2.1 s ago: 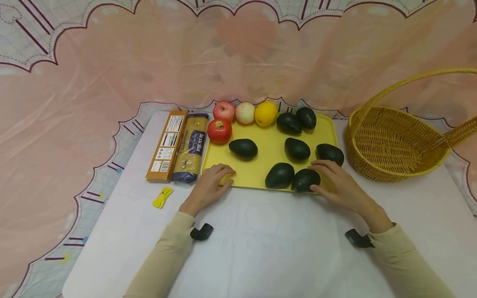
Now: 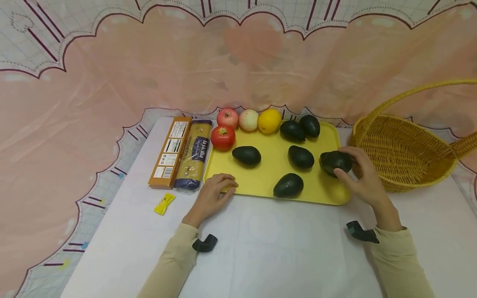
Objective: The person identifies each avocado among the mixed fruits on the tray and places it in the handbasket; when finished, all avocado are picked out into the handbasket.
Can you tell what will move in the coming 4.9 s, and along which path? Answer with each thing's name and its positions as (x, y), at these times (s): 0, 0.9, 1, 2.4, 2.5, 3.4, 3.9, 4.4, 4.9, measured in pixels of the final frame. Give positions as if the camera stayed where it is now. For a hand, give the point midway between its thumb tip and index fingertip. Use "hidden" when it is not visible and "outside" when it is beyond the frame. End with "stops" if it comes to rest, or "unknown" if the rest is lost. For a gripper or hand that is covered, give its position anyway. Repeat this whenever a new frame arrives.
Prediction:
dark green avocado: (338, 162) (376, 151) (379, 151) (371, 156) (371, 157) stops
right hand: (332, 163) (376, 147) (381, 145) (368, 153) (367, 154) (365, 150) (366, 146) (358, 146) (342, 152)

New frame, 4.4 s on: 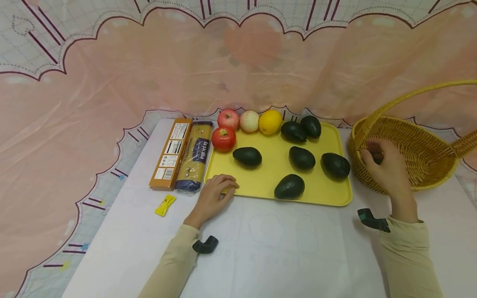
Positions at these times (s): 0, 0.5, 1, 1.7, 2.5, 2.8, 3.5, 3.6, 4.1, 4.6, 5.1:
dark green avocado: (335, 166) (335, 166) (335, 165) (334, 165) (342, 157) (350, 154) (370, 153) (373, 154) (382, 154) (397, 155) (406, 160)
right hand: (360, 147) (343, 152) (323, 160) (322, 164) (332, 157) (340, 152) (364, 151) (367, 152) (378, 152) (394, 150) (402, 154)

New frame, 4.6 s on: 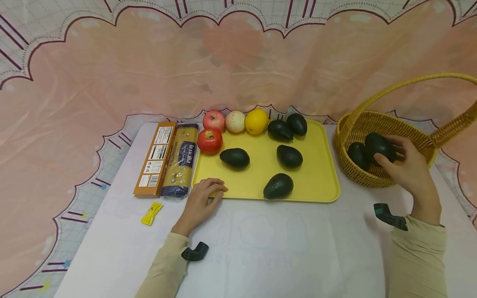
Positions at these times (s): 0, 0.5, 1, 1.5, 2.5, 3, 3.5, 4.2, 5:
dark green avocado: (380, 149) (389, 154) (388, 156) (385, 157) (382, 161) stops
right hand: (377, 145) (385, 148) (385, 151) (381, 152) (376, 154) (379, 151) (376, 148) (354, 149) (308, 165)

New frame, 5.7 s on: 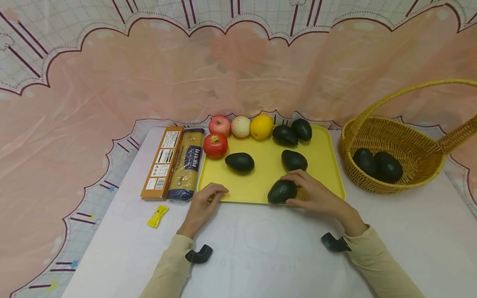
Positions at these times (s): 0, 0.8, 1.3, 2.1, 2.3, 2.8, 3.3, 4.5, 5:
dark green avocado: (283, 191) (288, 191) (301, 180) (329, 166) (339, 163) (360, 158) (377, 156) (408, 151) (412, 153)
left hand: (221, 193) (228, 202) stops
right hand: (279, 192) (284, 193) (298, 182) (327, 168) (336, 165) (358, 160) (374, 155) (405, 148) (408, 151)

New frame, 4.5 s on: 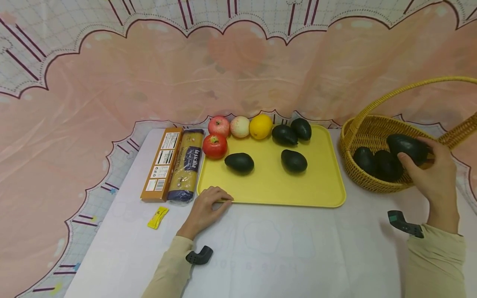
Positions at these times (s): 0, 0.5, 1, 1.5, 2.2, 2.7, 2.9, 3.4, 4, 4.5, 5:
dark green avocado: (408, 149) (412, 151) (416, 153) (414, 153) (410, 157) (406, 161) stops
right hand: (404, 146) (409, 149) (414, 149) (412, 149) (408, 151) (405, 153) (405, 152) (408, 148) (386, 147) (363, 151) (334, 156)

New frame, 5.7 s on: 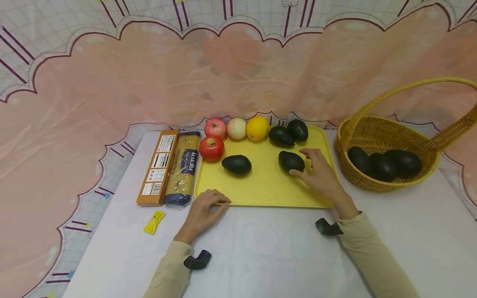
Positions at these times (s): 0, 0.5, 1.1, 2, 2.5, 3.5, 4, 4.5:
dark green avocado: (291, 163) (289, 162) (295, 160) (319, 147) (332, 138) (370, 127) (377, 127) (370, 130)
right hand: (290, 161) (281, 162) (288, 159) (311, 144) (326, 137) (371, 123) (378, 123) (372, 126)

